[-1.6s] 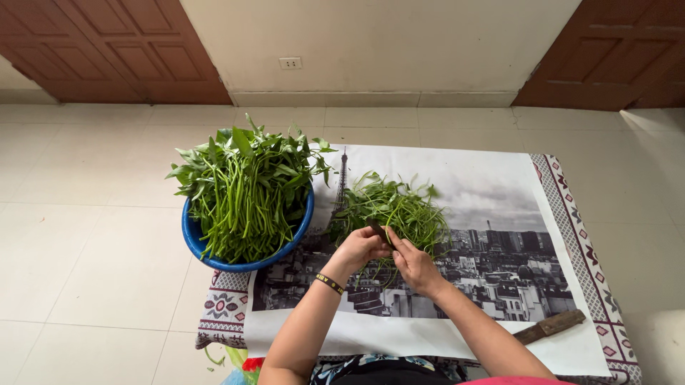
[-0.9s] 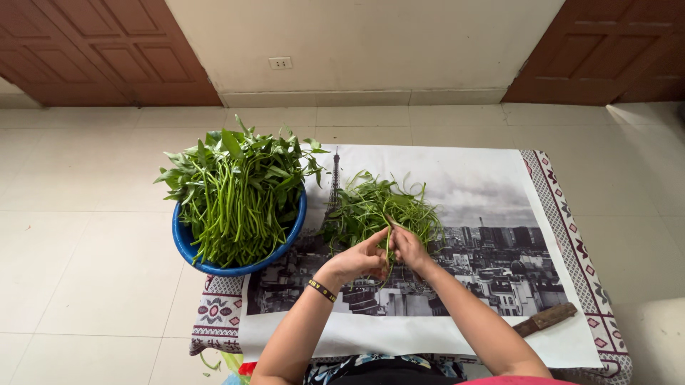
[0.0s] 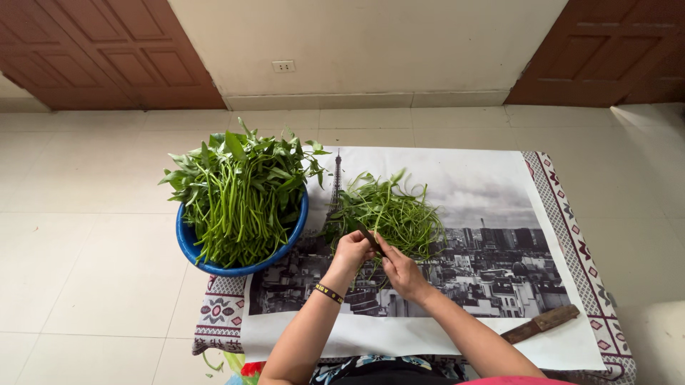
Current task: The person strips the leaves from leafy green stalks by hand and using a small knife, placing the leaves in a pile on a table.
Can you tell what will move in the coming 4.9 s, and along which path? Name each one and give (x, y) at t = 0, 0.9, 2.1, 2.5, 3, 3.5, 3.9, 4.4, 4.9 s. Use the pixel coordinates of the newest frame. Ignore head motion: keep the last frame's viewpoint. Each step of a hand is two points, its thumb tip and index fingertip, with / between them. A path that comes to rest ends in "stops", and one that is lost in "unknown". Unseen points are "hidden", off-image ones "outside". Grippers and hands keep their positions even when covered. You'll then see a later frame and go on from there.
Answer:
small dark-bladed knife: (378, 248) (395, 240) (413, 241) (395, 249) (393, 253) (387, 260) (387, 253) (385, 254) (393, 245)
leafy green stalk: (377, 222) (386, 241) hidden hidden hidden hidden hidden hidden hidden
leafy green stalk: hidden hidden (231, 183) (346, 176) (388, 204) (384, 226) (381, 227) (380, 229) (385, 236)
left hand: (372, 238)/(374, 237) (387, 251)/(385, 229) (238, 203)/(231, 205) (346, 221)/(349, 218) (390, 232)/(389, 235) (381, 253)/(385, 248) (382, 254)/(384, 248) (380, 254)/(383, 251) (384, 263)/(381, 235)
right hand: (385, 260)/(378, 232) (395, 247)/(390, 225) (413, 229)/(408, 232) (394, 260)/(388, 229) (403, 271)/(399, 241) (397, 275)/(390, 248) (395, 265)/(388, 240) (393, 267)/(386, 241) (395, 252)/(389, 230)

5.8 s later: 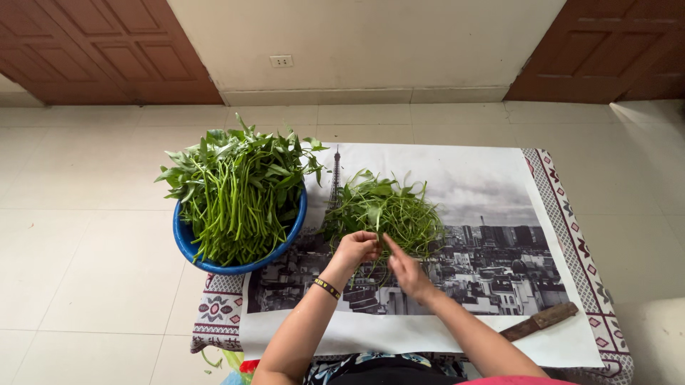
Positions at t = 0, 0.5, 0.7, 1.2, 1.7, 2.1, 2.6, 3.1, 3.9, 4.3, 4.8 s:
small dark-bladed knife: (390, 250) (389, 246) (395, 241) (390, 243) (411, 211) (416, 217) (411, 226) (389, 234) (393, 231) (402, 230) (407, 227)
leafy green stalk: (378, 220) (381, 222) (387, 228) (378, 221) (388, 212) (398, 218) (386, 209) (383, 204) (385, 206) (395, 221) (399, 240)
left hand: (375, 241)/(378, 239) (382, 248)/(384, 239) (388, 253)/(387, 234) (383, 243)/(382, 235) (386, 224)/(377, 198) (391, 231)/(392, 229) (386, 231)/(386, 234) (384, 228)/(385, 228) (387, 231)/(388, 220) (395, 241)/(393, 220) (403, 254)/(396, 215)
right hand: (392, 258)/(387, 235) (392, 255)/(387, 229) (397, 250)/(392, 228) (392, 251)/(387, 225) (414, 227)/(414, 202) (405, 225)/(404, 205) (404, 232)/(404, 206) (397, 248)/(389, 220) (399, 238)/(392, 213) (402, 237)/(394, 211) (410, 227)/(404, 211)

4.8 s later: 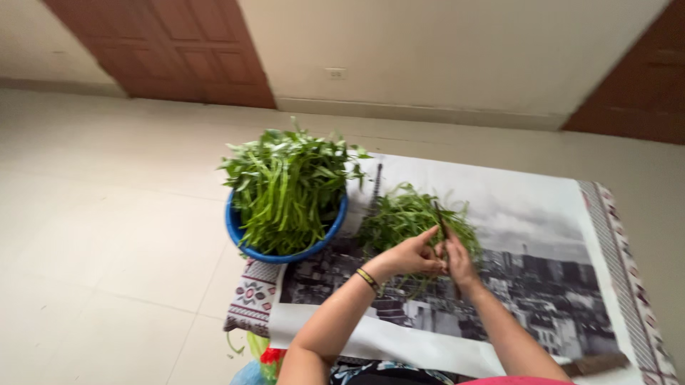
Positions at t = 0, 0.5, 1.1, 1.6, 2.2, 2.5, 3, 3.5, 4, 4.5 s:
small dark-bladed knife: (445, 242) (455, 254) (450, 256) (451, 256) (472, 240) (478, 241) (421, 260) (425, 253) (433, 250) (438, 264)
leafy green stalk: hidden hidden (332, 190) (404, 213) (443, 265) (414, 238) (418, 225) (427, 230) (428, 245) (413, 233)
left hand: (439, 267)/(436, 227) (269, 197)/(259, 196) (334, 211)/(336, 210) (410, 251)/(408, 249) (428, 281)/(428, 282) (411, 243)/(413, 243) (413, 234)/(414, 237) (417, 253)/(422, 251) (425, 270)/(423, 242) (415, 255)/(416, 254)
right hand: (449, 241)/(444, 225) (457, 240)/(444, 237) (453, 247)/(439, 238) (450, 250)/(442, 235) (462, 239)/(470, 224) (473, 248)/(473, 234) (431, 278)/(426, 251) (433, 271)/(432, 243) (435, 260)/(435, 236) (442, 254)/(430, 263)

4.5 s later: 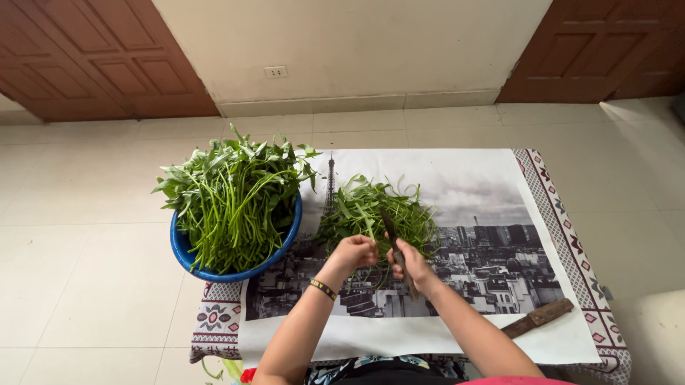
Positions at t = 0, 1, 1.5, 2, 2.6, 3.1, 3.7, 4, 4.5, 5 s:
small dark-bladed knife: (397, 251) (391, 238) (398, 237) (386, 240) (401, 227) (384, 238) (399, 217) (404, 225) (410, 227) (385, 239)
leafy green stalk: (369, 225) (382, 238) (365, 214) (375, 217) (393, 239) (379, 219) (400, 234) (401, 229) (399, 241) (371, 209)
left hand: (374, 246)/(376, 244) (379, 256)/(381, 230) (371, 234)/(374, 233) (379, 237)/(382, 232) (383, 256)/(392, 229) (377, 233)/(382, 232) (389, 250)/(389, 209) (379, 229)/(375, 209) (392, 254)/(395, 256) (374, 227)/(374, 227)
right hand: (399, 241)/(390, 252) (390, 242)/(384, 223) (395, 243)/(393, 221) (389, 250)/(384, 225) (403, 226)/(397, 209) (394, 252)/(385, 223) (403, 226)/(394, 205) (408, 245)/(405, 217) (399, 234)/(401, 231) (388, 250)/(383, 227)

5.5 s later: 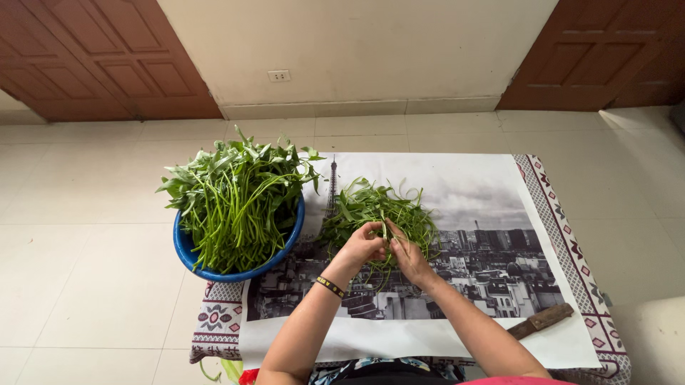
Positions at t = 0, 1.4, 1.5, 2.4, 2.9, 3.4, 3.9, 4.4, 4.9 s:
small dark-bladed knife: (391, 235) (390, 235) (392, 235) (380, 237) (382, 231) (397, 226) (408, 215) (400, 221) (415, 228)
leafy green stalk: (383, 225) (384, 231) (387, 234) (379, 220) (382, 221) (393, 231) (405, 223) hidden hidden
leafy green stalk: hidden hidden hidden hidden hidden hidden hidden (391, 239) (380, 211)
left hand: (384, 240)/(384, 227) (383, 244)/(384, 228) (384, 250)/(385, 225) (375, 230)/(378, 228) (381, 232)/(382, 228) (390, 257)/(393, 215) (376, 238)/(380, 230) (386, 247)/(390, 247) (382, 228)/(382, 226)
right hand: (392, 240)/(388, 219) (390, 240)/(385, 217) (393, 238)/(389, 215) (387, 252)/(383, 224) (390, 244)/(385, 219) (399, 235)/(393, 211) (408, 235)/(406, 208) (390, 236)/(390, 207) (411, 229)/(409, 209)

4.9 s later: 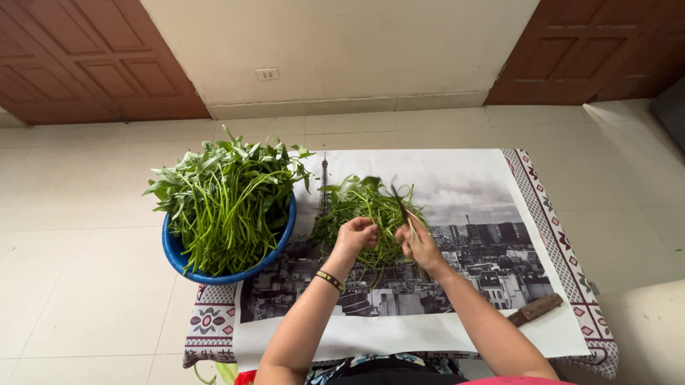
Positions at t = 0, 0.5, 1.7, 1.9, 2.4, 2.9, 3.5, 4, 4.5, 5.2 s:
small dark-bladed knife: (408, 225) (383, 244) (374, 237) (380, 235) (399, 238) (371, 253) (370, 251) (384, 238) (394, 234) (368, 241)
leafy green stalk: (372, 209) (375, 210) (371, 225) (376, 233) (389, 234) (362, 229) (372, 227) (380, 234) (375, 216) (360, 223)
left hand: (375, 226)/(375, 223) (369, 213)/(374, 211) (373, 245)/(376, 238) (375, 251)/(379, 232) (373, 253)/(377, 230) (360, 240)/(363, 236) (364, 244)/(367, 241) (375, 249)/(380, 229) (369, 236)/(372, 223) (359, 240)/(360, 233)
right hand: (403, 226)/(402, 206) (390, 261)/(384, 233) (381, 246)/(373, 225) (382, 241)/(376, 222) (396, 229)/(393, 220) (380, 267)/(373, 244) (378, 264)/(372, 239) (387, 243)/(384, 223) (395, 228)/(389, 218) (371, 246)/(364, 225)

